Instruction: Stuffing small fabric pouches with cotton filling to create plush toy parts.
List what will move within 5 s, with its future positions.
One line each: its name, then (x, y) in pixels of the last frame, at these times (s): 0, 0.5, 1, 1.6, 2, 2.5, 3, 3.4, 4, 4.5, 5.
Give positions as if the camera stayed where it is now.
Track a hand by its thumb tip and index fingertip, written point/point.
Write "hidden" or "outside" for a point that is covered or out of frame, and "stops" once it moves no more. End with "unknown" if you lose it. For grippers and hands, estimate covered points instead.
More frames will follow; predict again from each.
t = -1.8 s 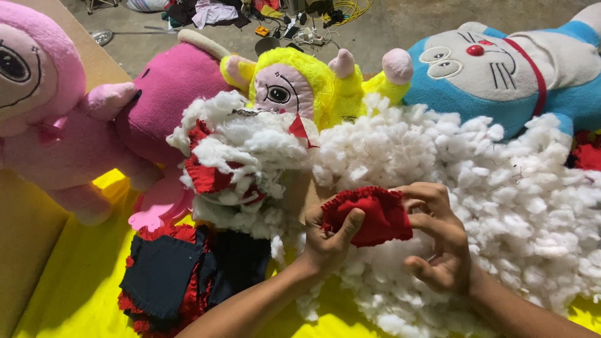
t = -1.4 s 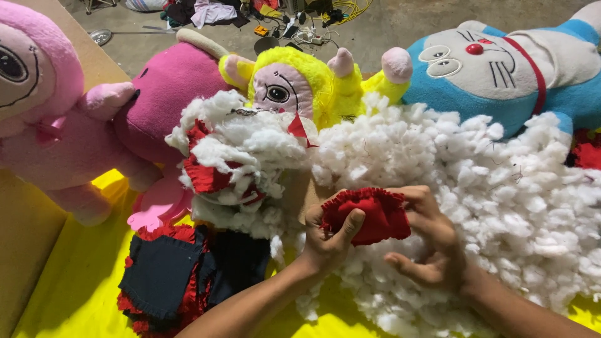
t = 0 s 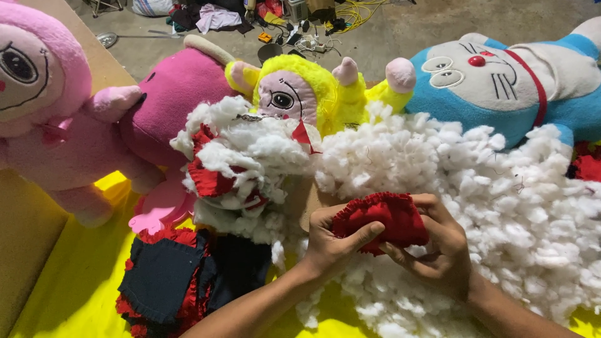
red fabric pouch: (380, 222) (377, 220) (378, 213) (376, 211) (377, 214) (388, 224) (337, 194) (337, 190) (344, 199) (338, 200) (345, 200)
left hand: (380, 223)/(363, 234) (385, 230)/(375, 220) (385, 228)/(376, 208) (379, 221)/(371, 207) (380, 222)/(372, 204) (389, 237)/(386, 221) (315, 199)/(326, 191) (350, 204)/(352, 213) (348, 212)/(346, 204) (335, 209)/(342, 208) (345, 206)/(344, 189)
right hand: (387, 244)/(391, 226) (385, 246)/(385, 229) (387, 234)/(385, 214) (384, 232)/(390, 211) (385, 238)/(380, 222) (400, 248)/(382, 240) (423, 217)/(413, 211) (379, 219)/(398, 209) (437, 209)/(438, 205) (377, 220)/(394, 191) (379, 218)/(387, 202)

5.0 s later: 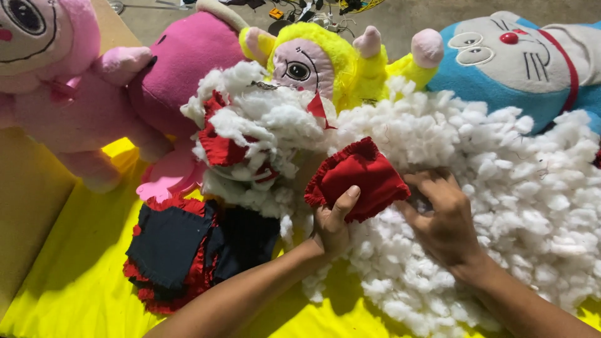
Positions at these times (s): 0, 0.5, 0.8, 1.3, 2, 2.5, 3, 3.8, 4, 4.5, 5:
red fabric pouch: (358, 180) (375, 201) (369, 196) (372, 199) (375, 199) (381, 206) (376, 200) (374, 200) (383, 213) (386, 205) (382, 201)
small white cotton tuft: hidden hidden (450, 193) (443, 196) (425, 205) hidden hidden hidden hidden hidden hidden
left hand: (358, 186)/(357, 169) (370, 193)/(374, 183) (367, 192)/(375, 183) (366, 195)/(374, 197) (377, 201)/(382, 199) (407, 223)/(390, 222) (399, 213)/(418, 187) (375, 196)/(378, 206) (394, 213)/(401, 213) (396, 205)/(393, 193) (390, 199)/(384, 195)
right hand: (391, 200)/(401, 184) (408, 201)/(410, 196) (453, 196)/(448, 189) (442, 204)/(450, 205) (415, 215)/(424, 201) (413, 219)/(434, 206) (418, 227)/(424, 171) (427, 223)/(438, 195) (403, 238)/(406, 213) (406, 226)/(406, 210) (400, 224)/(409, 197)

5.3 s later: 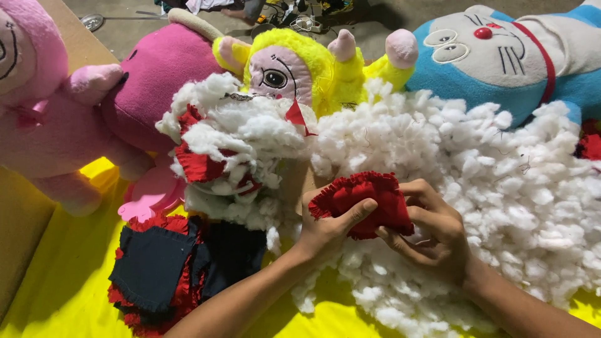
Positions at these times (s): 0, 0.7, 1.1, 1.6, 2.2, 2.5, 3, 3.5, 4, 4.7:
red fabric pouch: (362, 205) (363, 199) (361, 198) (363, 199) (362, 203) (395, 188) (389, 198) (386, 206) (367, 190) (390, 213)
small white cotton tuft: hidden hidden hidden hidden hidden hidden hidden hidden (475, 158) (427, 202)
left hand: (374, 201)/(365, 202) (371, 199)/(361, 203) (371, 200)/(363, 196) (377, 193)/(359, 215) (367, 192)/(363, 212) (377, 202)/(371, 194) (380, 214)/(378, 205) (374, 213)/(372, 196) (363, 195)/(364, 185) (390, 220)/(390, 200)
right hand: (382, 228)/(385, 218) (376, 229)/(387, 210) (380, 229)/(379, 216) (376, 226)/(382, 222) (378, 222)/(384, 228) (416, 206)/(431, 179) (400, 211)/(416, 197) (412, 217)/(405, 193) (459, 169)/(475, 148) (421, 214)/(441, 183)

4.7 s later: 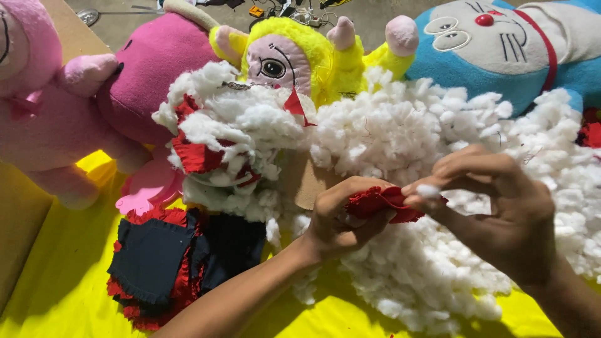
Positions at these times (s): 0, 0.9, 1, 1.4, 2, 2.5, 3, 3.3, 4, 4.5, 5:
red fabric pouch: (390, 204) (386, 205) (387, 204) (385, 204) (384, 205) (386, 205) (375, 191) (354, 177) (385, 198) (395, 211) (402, 238)
small white cotton tuft: (427, 192) (399, 207) (398, 203) hidden hidden hidden hidden hidden hidden hidden hidden
small white cotton tuft: hidden hidden hidden hidden hidden hidden hidden hidden (449, 159) (473, 165) (398, 202)
left hand: (389, 211)/(390, 191) (389, 217)/(385, 192) (389, 217)/(383, 191) (386, 213)/(384, 193) (383, 210)/(385, 192) (384, 209)/(386, 190) (363, 195)/(365, 183) (334, 178)/(343, 172) (380, 206)/(370, 182) (392, 218)/(390, 198) (393, 247)/(402, 214)
right hand: (421, 204)/(441, 173) (394, 239)/(396, 204) (395, 237)/(397, 199) (391, 245)/(391, 210) (391, 246)/(392, 213) (397, 240)/(388, 213) (413, 215)/(410, 175) (430, 203)/(436, 165) (439, 175)/(445, 153) (474, 170)/(497, 154) (407, 212)/(409, 203)

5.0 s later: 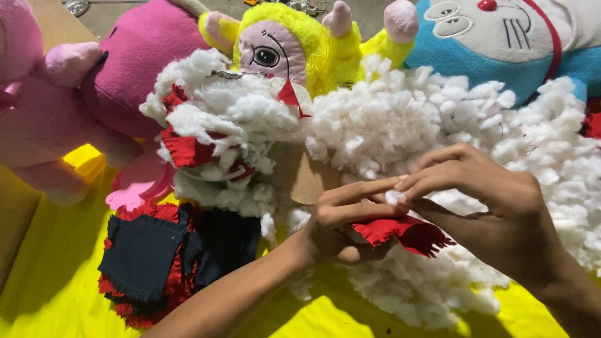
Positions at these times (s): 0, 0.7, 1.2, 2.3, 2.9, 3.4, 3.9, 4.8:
red fabric pouch: (400, 234) (388, 207) (389, 203) (387, 203) (381, 203) (383, 205) (383, 205) (404, 162)
left hand: (390, 243)/(399, 209) (391, 216)/(388, 178) (368, 197)/(384, 176) (355, 202)/(384, 177) (355, 202)/(383, 177) (356, 203)/(384, 178) (357, 196)/(383, 177) (378, 197)/(373, 170)
right hand: (405, 207)/(407, 197) (411, 214)/(407, 190) (414, 216)/(402, 170) (394, 235)/(400, 197) (388, 250)/(385, 192) (387, 252)/(393, 206) (396, 233)/(397, 202) (410, 181)/(405, 145)

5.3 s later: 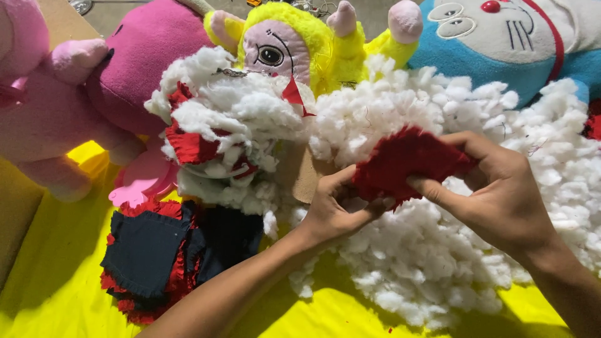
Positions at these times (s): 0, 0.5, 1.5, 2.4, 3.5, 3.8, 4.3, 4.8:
red fabric pouch: (409, 167) (403, 188) (400, 194) (418, 237) (398, 203) (390, 204) stops
white cotton tuft: hidden hidden (432, 159) (415, 192) (404, 185) stops
left hand: (390, 203)/(387, 178) (390, 202)/(390, 186) (382, 200)/(380, 182) (393, 245)/(402, 216) (387, 208)/(385, 188) (385, 209)/(386, 186) (384, 208)/(385, 187) (392, 215)/(387, 189)
right hand: (412, 188)/(419, 152) (406, 196)/(406, 180) (456, 185)/(468, 150) (407, 208)/(427, 196) (432, 210)/(420, 191) (424, 221)/(402, 201) (423, 214)/(406, 202) (411, 227)/(400, 206)

